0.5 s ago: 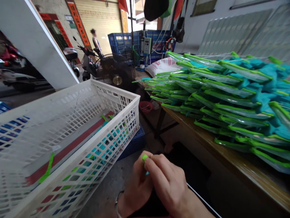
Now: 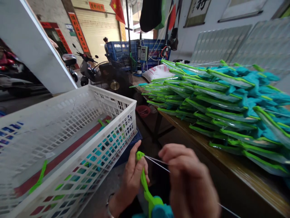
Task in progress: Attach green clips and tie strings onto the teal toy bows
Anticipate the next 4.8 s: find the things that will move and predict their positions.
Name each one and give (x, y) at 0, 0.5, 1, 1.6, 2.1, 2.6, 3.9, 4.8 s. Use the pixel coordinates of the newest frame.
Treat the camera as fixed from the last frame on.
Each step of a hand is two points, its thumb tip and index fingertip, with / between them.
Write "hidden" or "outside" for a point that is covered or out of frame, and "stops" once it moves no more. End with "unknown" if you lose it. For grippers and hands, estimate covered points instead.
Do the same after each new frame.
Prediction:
teal toy bow with green tips: (158, 209) (158, 207) (156, 207) (156, 206) (160, 206) (162, 207) outside hidden
white string: (164, 168) (201, 203) (209, 208) (199, 199) (205, 201) (206, 202) (217, 214) hidden
left hand: (143, 160)/(142, 145) (147, 163)/(149, 171) (148, 165)/(149, 173) (148, 160)/(148, 169) (149, 159)/(148, 171) (152, 160)/(149, 169) (154, 162)/(151, 173) (168, 188)/(157, 194)
right hand: (167, 156)/(164, 167) (156, 169)/(152, 173) (151, 165)/(154, 165) (154, 165)/(150, 169) (154, 162)/(153, 167) (156, 164)/(156, 169) (157, 172)/(156, 170) outside/(164, 217)

